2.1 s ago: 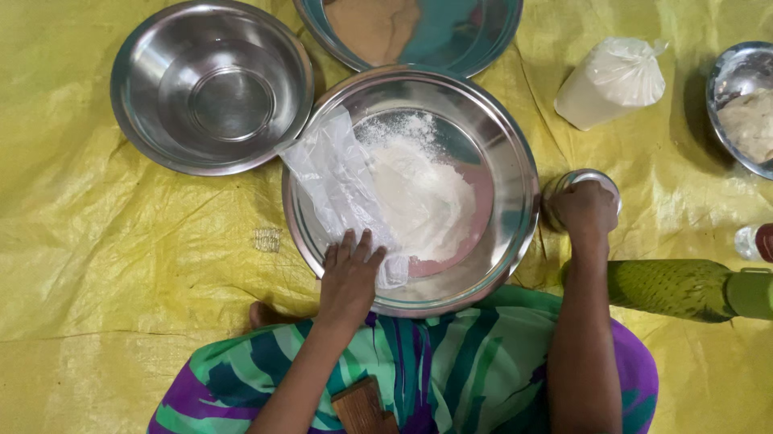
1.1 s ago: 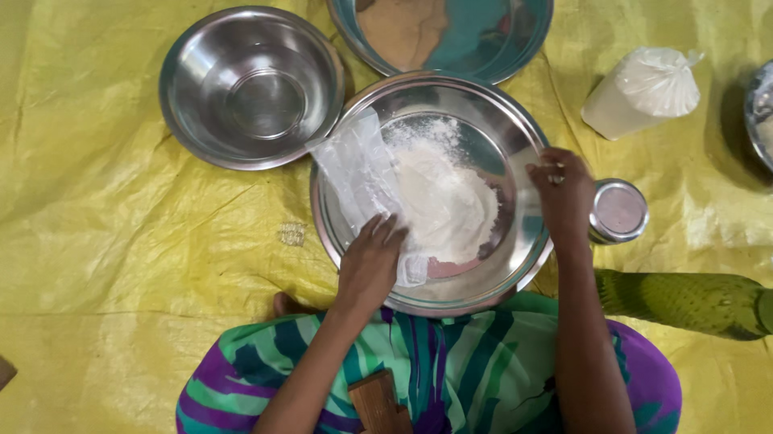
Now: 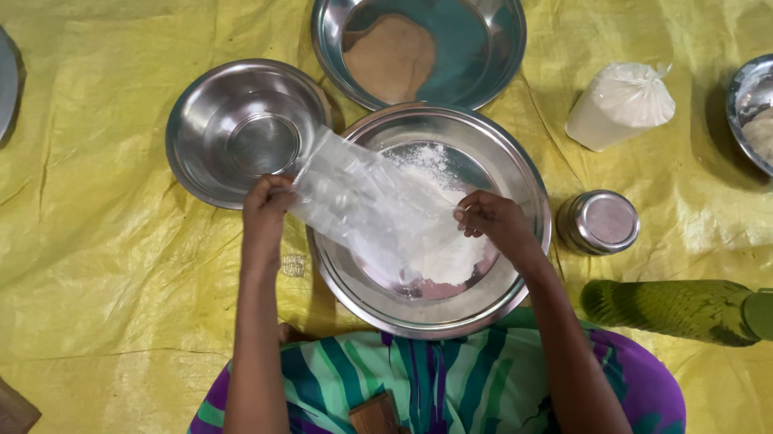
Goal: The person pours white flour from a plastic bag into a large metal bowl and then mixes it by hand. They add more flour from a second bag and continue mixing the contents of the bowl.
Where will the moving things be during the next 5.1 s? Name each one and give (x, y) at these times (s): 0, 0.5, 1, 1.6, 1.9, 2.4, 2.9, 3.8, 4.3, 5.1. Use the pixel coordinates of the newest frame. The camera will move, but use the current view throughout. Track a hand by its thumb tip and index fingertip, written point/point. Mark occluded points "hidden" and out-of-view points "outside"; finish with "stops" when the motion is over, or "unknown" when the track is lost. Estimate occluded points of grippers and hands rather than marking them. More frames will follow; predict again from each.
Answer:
clear empty plastic bag: (368, 207) (363, 196) (364, 200) (375, 209) (367, 234) (391, 252) (433, 247) (439, 186) (433, 199) (490, 230)
left hand: (295, 195)/(295, 185) (279, 214)/(298, 170) (284, 207)/(294, 187) (288, 234)/(296, 236) (290, 259)/(293, 267) (316, 287)/(325, 305) (395, 254)/(439, 268) (392, 188)/(428, 163) (412, 188)/(439, 162) (466, 204)/(501, 179)
right hand: (458, 214)/(458, 213) (475, 203)/(472, 186) (469, 211)/(464, 197) (481, 193)/(466, 189) (453, 220)/(435, 226) (455, 243)/(452, 239) (468, 241)/(454, 231) (471, 227)/(464, 222) (454, 229)/(460, 231) (444, 257)/(439, 240)

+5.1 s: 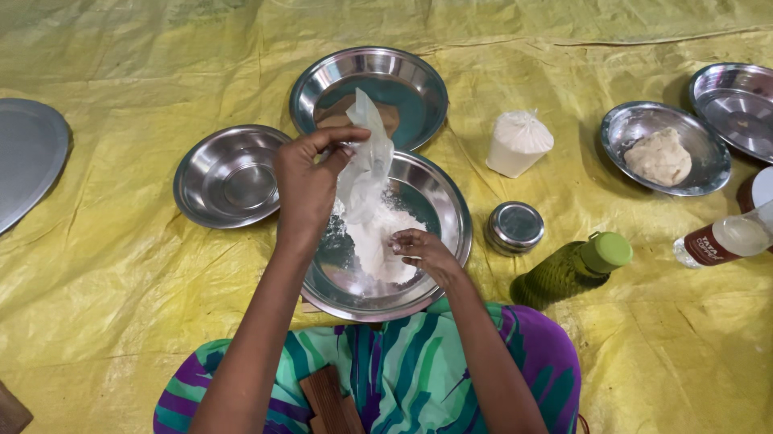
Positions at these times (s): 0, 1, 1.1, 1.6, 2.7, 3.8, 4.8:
clear empty plastic bag: (366, 163) (414, 165) (419, 168) (426, 156) (392, 174) (392, 181) (364, 216)
left hand: (351, 148)/(363, 131) (447, 185)/(454, 159) (456, 189)/(463, 164) (447, 177)/(453, 150) (379, 162)/(375, 127) (387, 167)/(382, 143) (323, 222)/(332, 187)
right hand: (397, 249)/(395, 239) (402, 236)/(395, 227) (405, 234)/(397, 227) (409, 223)/(403, 209) (430, 232)/(426, 226) (427, 231)/(424, 226) (407, 234)/(406, 211)

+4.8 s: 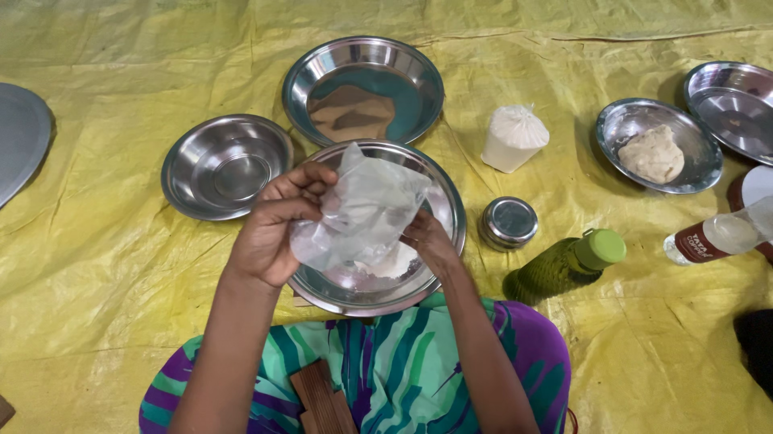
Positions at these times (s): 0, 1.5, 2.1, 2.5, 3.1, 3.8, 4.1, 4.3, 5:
clear empty plastic bag: (362, 211) (315, 190) (402, 191) (398, 201) (376, 204) (369, 222) (365, 232) (374, 229) (368, 226)
left hand: (320, 216)/(330, 180) (326, 175)/(348, 139) (370, 186)/(350, 112) (368, 216)/(353, 190) (350, 205)/(332, 160) (342, 221)/(338, 201) (348, 204)/(333, 193) (348, 218)/(330, 201) (344, 226)/(341, 206)
right hand: (404, 229)/(403, 206) (412, 222)/(415, 200) (412, 213)/(416, 197) (415, 214)/(419, 181) (420, 215)/(437, 173) (400, 233)/(396, 204) (406, 214)/(406, 205) (418, 211)/(414, 198) (391, 239)/(403, 202)

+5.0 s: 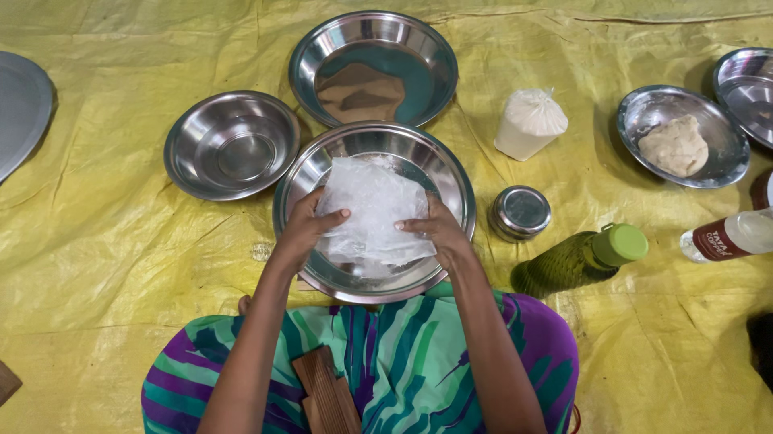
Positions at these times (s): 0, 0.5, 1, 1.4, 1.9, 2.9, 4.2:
clear empty plastic bag: (373, 213) (379, 201) (337, 196) (373, 223) (376, 227) (254, 275) (270, 292)
left hand: (348, 213)/(345, 192) (295, 192)/(320, 182) (352, 208)/(334, 189) (372, 233)/(335, 184) (373, 242)/(356, 178) (236, 266)/(238, 261) (247, 249)/(235, 238)
right hand: (397, 228)/(410, 190) (419, 218)/(417, 198) (418, 229)/(390, 211) (372, 257)/(370, 187) (385, 243)/(384, 218) (396, 237)/(396, 218) (423, 219)/(429, 204)

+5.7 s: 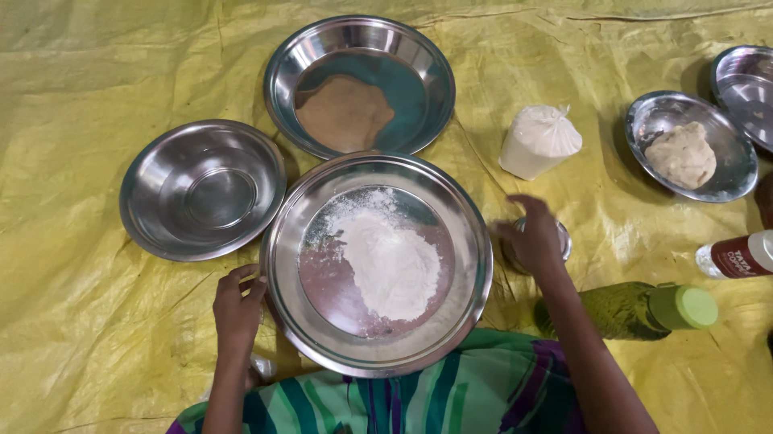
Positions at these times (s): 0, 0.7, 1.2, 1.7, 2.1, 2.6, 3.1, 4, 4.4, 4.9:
small lidded steel container: (539, 245) (539, 245) (539, 245) (539, 245) (539, 245) (590, 271) (615, 270) stops
green water bottle: (624, 311) (630, 308) (724, 365) (736, 355) stops
knotted bag of white flour: (539, 141) (539, 141) (539, 141) (539, 141) (539, 141) (539, 141) (539, 140) (548, 208) (557, 286) (560, 280)
left hand: (262, 277)/(255, 267) (247, 295)/(245, 288) (242, 296)/(241, 288) (242, 305)/(241, 295) (243, 303)/(241, 293) (251, 287)/(250, 279) (253, 279)/(250, 262) (234, 293)/(232, 280) (252, 294)/(251, 283) (558, 285)/(561, 276)
right hand: (497, 224)/(512, 194) (636, 296)/(680, 280) (734, 349)/outside (754, 370)/outside (537, 237)/(552, 200) (555, 256)/(559, 243) (547, 139)/(561, 135) (555, 215)/(566, 217) (576, 293)/(588, 290) (592, 283)/(595, 274)

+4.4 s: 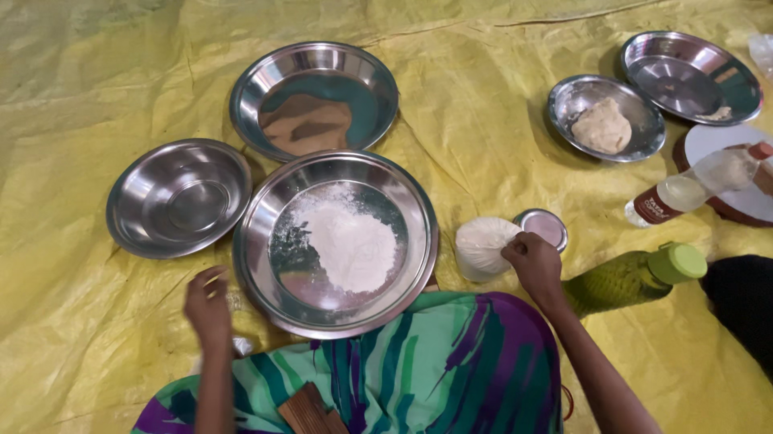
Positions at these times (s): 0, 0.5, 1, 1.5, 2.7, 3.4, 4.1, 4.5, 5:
knotted bag of white flour: (486, 247) (486, 237) (490, 229) (488, 230) stops
left hand: (222, 278)/(220, 269) (484, 245)/(486, 237) (489, 245)/(487, 241) (493, 245)/(502, 231) (491, 243)/(490, 239) (501, 244)/(489, 241) (490, 239)/(486, 237) stops
right hand: (504, 252)/(514, 249) (514, 241)/(517, 234) (509, 232)/(516, 239) (501, 248)/(506, 241) (498, 246)/(504, 241) (499, 248)/(504, 240) (503, 241)/(504, 239) (498, 242)/(501, 240) (497, 248)/(500, 242)

